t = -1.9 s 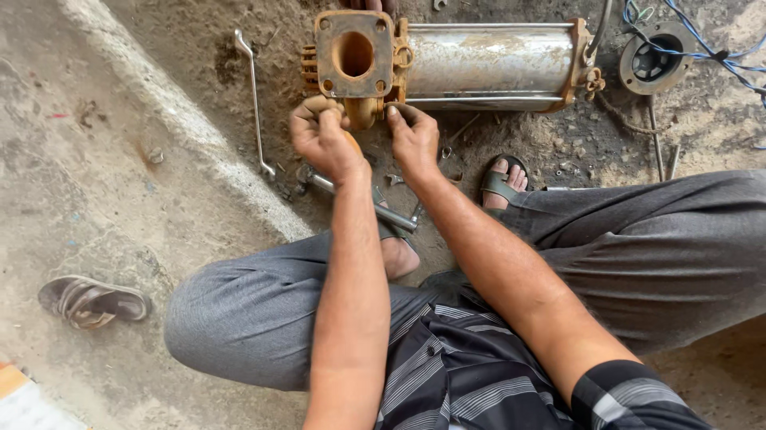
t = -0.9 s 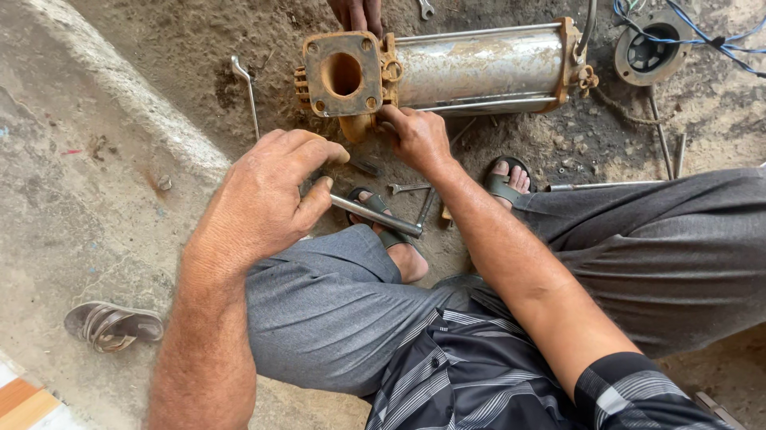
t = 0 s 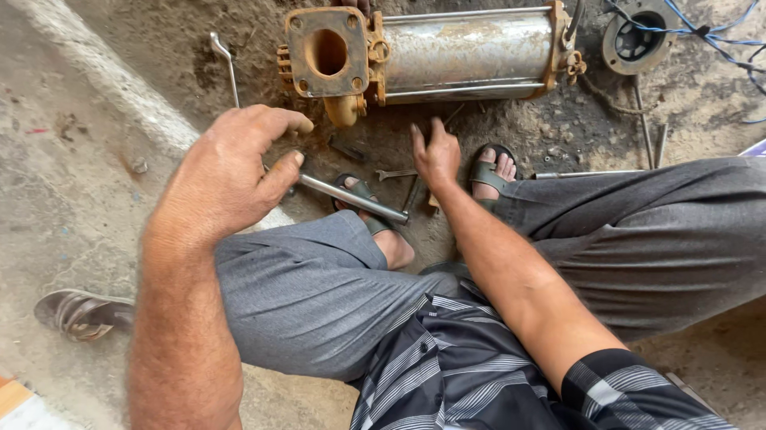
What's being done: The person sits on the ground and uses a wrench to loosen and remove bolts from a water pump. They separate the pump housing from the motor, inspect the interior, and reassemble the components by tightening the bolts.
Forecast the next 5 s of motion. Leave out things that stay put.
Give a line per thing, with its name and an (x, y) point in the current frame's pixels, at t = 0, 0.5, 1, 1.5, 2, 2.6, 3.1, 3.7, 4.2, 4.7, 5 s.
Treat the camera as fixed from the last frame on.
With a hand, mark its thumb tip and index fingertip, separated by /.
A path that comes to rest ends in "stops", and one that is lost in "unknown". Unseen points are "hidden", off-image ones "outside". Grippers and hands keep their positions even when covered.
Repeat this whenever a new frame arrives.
offset ring spanner: (414, 191) (413, 174) (377, 165) (375, 145) (361, 134) (364, 143) (343, 159) (359, 138) (356, 136) (353, 150) (338, 146)
left hand: (301, 160)/(302, 124) (313, 161)/(315, 127) (319, 139)/(311, 95) (337, 101)/(321, 26) (344, 104)/(334, 71) (344, 101)/(330, 73) (339, 94)/(325, 79) (346, 100)/(332, 70) (349, 100)/(333, 73) (358, 97)/(334, 72) (359, 96)/(334, 74)
right hand: (407, 128)/(424, 125) (407, 157)/(419, 149) (371, 146)/(381, 139) (375, 135)/(382, 119) (375, 132)/(379, 124) (370, 130)/(377, 125) (373, 142)/(380, 148) (367, 141)/(382, 110) (370, 138)/(382, 105) (359, 153)/(382, 120) (357, 154)/(375, 128)

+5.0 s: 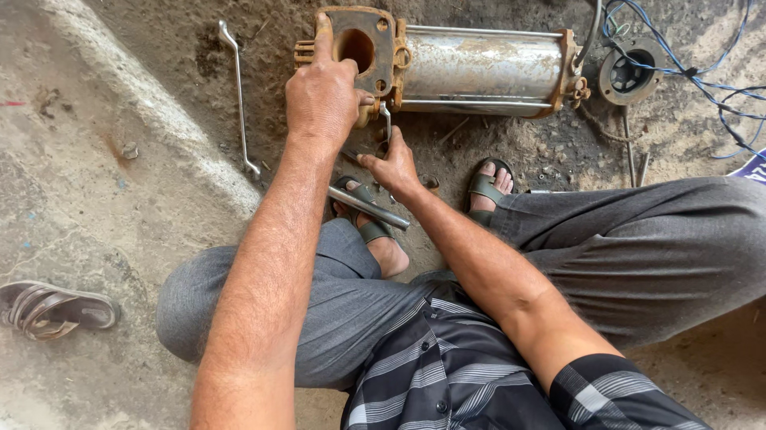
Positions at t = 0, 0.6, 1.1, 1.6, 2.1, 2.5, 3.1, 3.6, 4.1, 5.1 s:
rusty water pump with steel motor body: (443, 68) (438, 67) (441, 67) (446, 66) (452, 49) stops
left hand: (371, 101)/(348, 77) (373, 99)/(346, 76) (371, 102)/(343, 76) (367, 96)/(345, 68) (369, 62)/(348, 34) (374, 36)/(355, 5) (379, 34)/(361, 2) (378, 42)/(359, 7) (376, 24)/outside (380, 33)/(357, 1)
right hand: (361, 157)/(379, 134) (359, 160)/(378, 146) (369, 147)/(383, 149) (378, 142)/(382, 150) (376, 122)/(379, 123) (369, 117)/(373, 109) (358, 132)/(380, 121) (362, 133)/(378, 136) (360, 142)/(377, 124) (354, 144)/(377, 129)

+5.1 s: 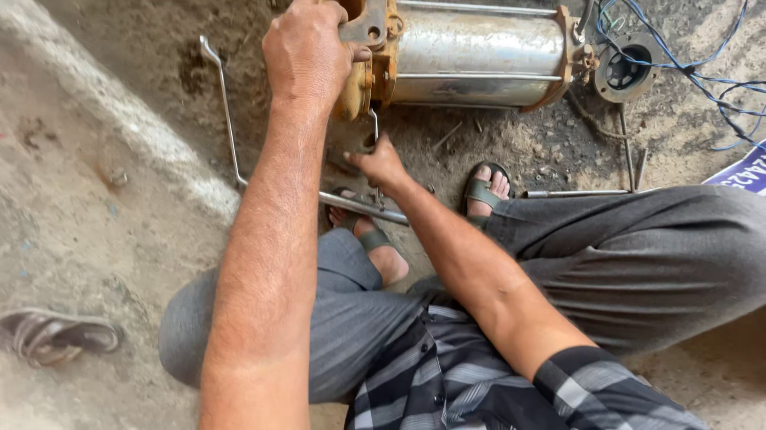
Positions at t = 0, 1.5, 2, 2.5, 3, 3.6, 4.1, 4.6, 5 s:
rusty water pump with steel motor body: (440, 54) (432, 68) (431, 74) (431, 73) (423, 105) (424, 106) (420, 107) (422, 111) (420, 118)
offset ring spanner: (377, 153) (375, 151) (377, 155) (394, 163) (461, 104) (404, 135) (398, 24) (430, 0) (408, 68)
left hand: (364, 44)/(338, 12) (346, 96)/(333, 70) (332, 51)/(287, 18) (309, 1)/(306, 17) (312, 94)/(312, 110) (316, 105)/(324, 123) (318, 113)/(324, 130) (321, 134)/(321, 150) (322, 142)/(326, 160)
right hand: (346, 153)/(369, 135) (350, 145)/(365, 147) (369, 147)/(377, 148) (390, 164)/(394, 144) (443, 95)/(438, 106) (402, 145)/(405, 140) (395, 1)/(392, 18) outside (409, 51)/(407, 62)

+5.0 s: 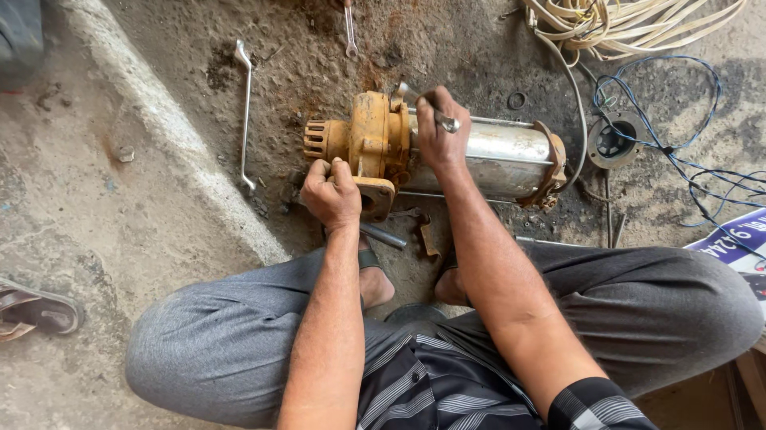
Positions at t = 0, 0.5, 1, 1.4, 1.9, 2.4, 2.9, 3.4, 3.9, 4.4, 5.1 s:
offset ring spanner: (426, 107) (415, 118) (416, 99) (424, 77) (418, 33) (419, 36) (416, 55) (458, 54) (459, 122) (440, 133) (438, 109)
left hand: (337, 159)/(336, 176) (338, 161)/(340, 179) (341, 161)/(338, 180) (341, 176)/(337, 195) (340, 145)/(338, 162) (339, 154)/(337, 173) (343, 155)/(342, 172) (342, 138)/(343, 154) (342, 120)/(344, 131) stops
right hand: (430, 93)/(426, 103) (410, 106)/(412, 111) (412, 66)/(414, 68) (423, 44)/(415, 38) (394, 57)/(396, 57) (402, 41)/(417, 32) (420, 14)/(412, 21) (446, 47)/(446, 54) (477, 128)/(469, 118) (443, 143)/(433, 138) (443, 107)/(433, 104)

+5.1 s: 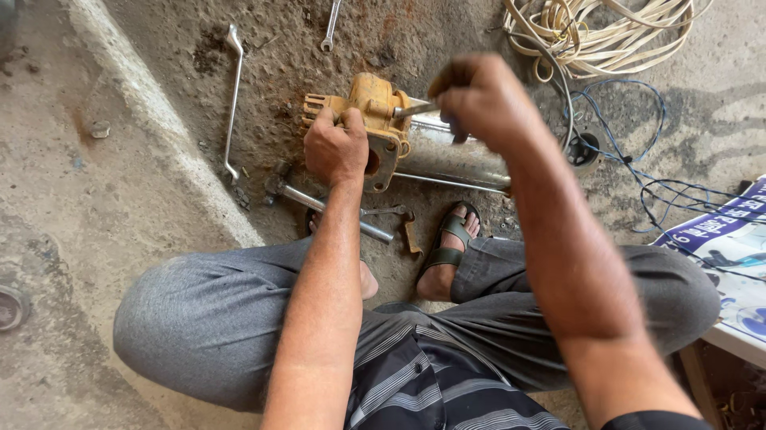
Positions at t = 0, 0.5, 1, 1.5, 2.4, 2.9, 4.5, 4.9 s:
rusty water pump with steel motor body: (424, 141) (424, 140) (425, 138) (422, 138) (424, 140) (424, 141) (423, 143) (419, 158)
offset ring spanner: (440, 105) (440, 114) (441, 109) (436, 119) (431, 115) (432, 113) (418, 70) (411, 35)
left hand: (343, 109)/(342, 120) (342, 109)/(343, 120) (352, 104)/(343, 104) (392, 126)/(371, 94) (397, 119)/(370, 106) (401, 118)/(379, 117) (396, 142)/(390, 139) (387, 174)/(381, 177)
right hand: (446, 103)/(436, 99) (455, 112)/(445, 107) (466, 89)/(446, 101) (449, 108)/(432, 118) (431, 109)/(419, 112) (434, 90)/(428, 98) outside/(439, 1) outside

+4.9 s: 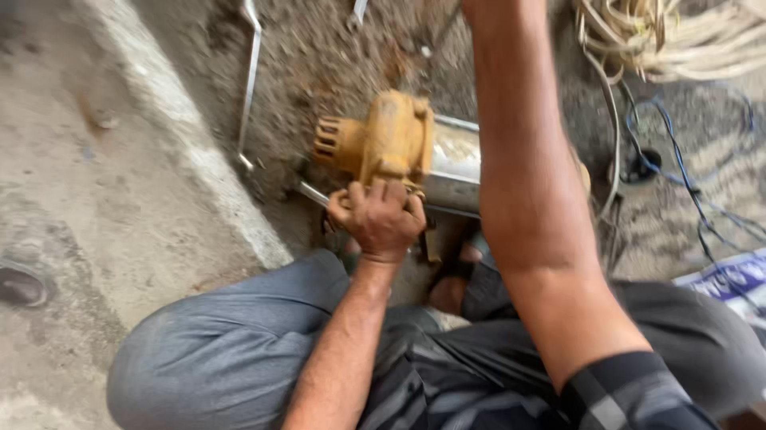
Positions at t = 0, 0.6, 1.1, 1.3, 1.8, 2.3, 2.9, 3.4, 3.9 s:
rusty water pump with steel motor body: (448, 165) (467, 130) (484, 127) (483, 128) (480, 129) (480, 129) (480, 129) (465, 135) (469, 134)
offset ring spanner: (455, 18) (709, 196) hidden hidden hidden hidden hidden hidden hidden
left hand: (409, 186)/(401, 190) (443, 68)/(424, 71) (432, 92)/(414, 44) (374, 101)/(378, 15) (362, 231)/(354, 225) (361, 289)/(358, 284) (349, 104)/(321, 28) (331, 112)/(310, 79) (312, 110)/(298, 87)
right hand: outside (685, 186)/(672, 183) (553, 246)/(543, 242) (560, 237)/(550, 233) (504, 257)/(495, 253) (589, 199)/(580, 196) (598, 142)/(595, 135) (566, 144)/(538, 152) (560, 161)/(548, 146)

